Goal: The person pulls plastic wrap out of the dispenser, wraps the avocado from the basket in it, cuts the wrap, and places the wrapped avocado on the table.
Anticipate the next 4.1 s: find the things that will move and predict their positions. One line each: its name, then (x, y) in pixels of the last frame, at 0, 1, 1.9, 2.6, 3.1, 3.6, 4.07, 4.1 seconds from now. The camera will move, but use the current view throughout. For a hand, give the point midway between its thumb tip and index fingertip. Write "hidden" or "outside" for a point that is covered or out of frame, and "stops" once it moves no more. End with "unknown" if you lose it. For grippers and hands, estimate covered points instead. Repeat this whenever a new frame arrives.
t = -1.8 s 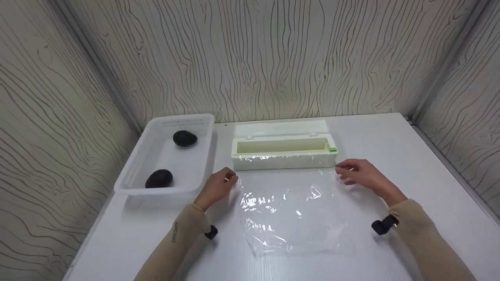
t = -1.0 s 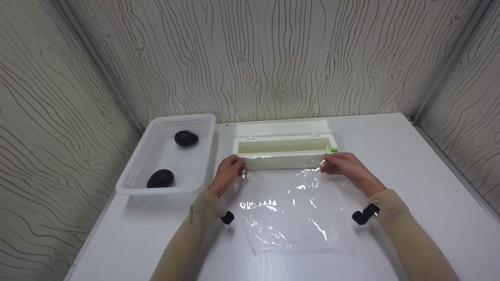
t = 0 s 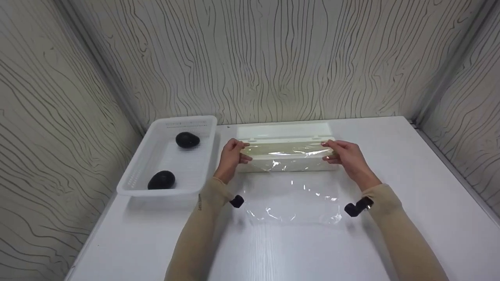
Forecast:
clear plastic wrap sheet: (291, 179) (289, 158) (289, 187) (293, 196) (295, 199) (293, 211) stops
left hand: (249, 152) (246, 140) (249, 186) (262, 218) (258, 211) (254, 223) (243, 175) (243, 174)
right hand: (331, 150) (337, 138) (344, 182) (342, 217) (348, 208) (346, 203) (344, 161) (343, 160)

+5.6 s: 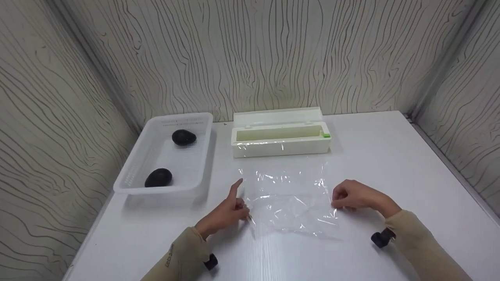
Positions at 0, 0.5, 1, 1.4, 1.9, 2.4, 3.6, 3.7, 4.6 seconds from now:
left hand: (252, 201) (250, 204) (251, 211) (256, 222) (255, 236) (251, 234) (253, 226) (252, 227) (249, 216)
right hand: (340, 211) (336, 213) (338, 219) (340, 231) (344, 235) (339, 219) (327, 218) (328, 219) (335, 217)

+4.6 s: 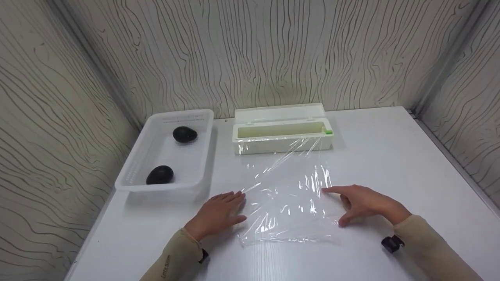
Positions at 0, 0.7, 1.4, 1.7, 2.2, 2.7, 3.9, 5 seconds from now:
dark avocado: (160, 176) (160, 176) (160, 176) (160, 176) (162, 173) (163, 173) (165, 167) (238, 148)
left hand: (251, 213) (247, 221) (194, 167) (180, 171) (179, 174) (178, 180) (179, 175) (250, 155)
right hand: (337, 214) (339, 187) (338, 139) (330, 133) stops

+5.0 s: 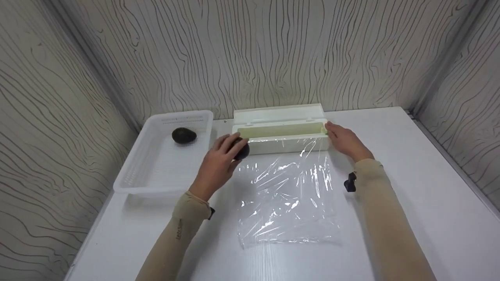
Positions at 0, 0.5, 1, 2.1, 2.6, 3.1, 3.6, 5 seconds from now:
dark avocado: (237, 149) (268, 163) (280, 174) (283, 184) (283, 184) (284, 184) (283, 180) (283, 180)
left hand: (249, 157) (279, 170) (292, 181) (295, 192) (296, 191) (293, 191) (276, 189) (251, 250)

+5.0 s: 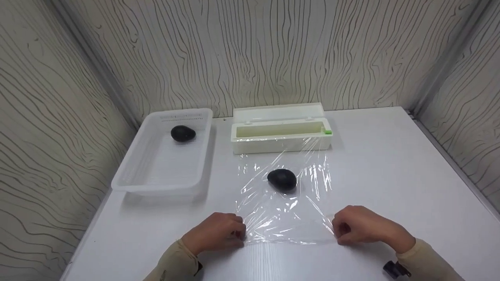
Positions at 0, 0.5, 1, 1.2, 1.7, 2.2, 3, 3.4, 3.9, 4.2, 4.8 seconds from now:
clear plastic wrap sheet: (286, 193) (286, 192) (286, 185) (286, 182) (285, 174) (283, 168) (282, 165) stops
left hand: (249, 250) (247, 245) (244, 227) (243, 222) (243, 203) (245, 176) (245, 165) (247, 175) (248, 186) (251, 187) (281, 183)
right hand: (348, 246) (348, 246) (349, 232) (348, 224) (342, 196) (332, 167) (325, 157) (328, 170) (326, 180) (328, 170) (295, 182)

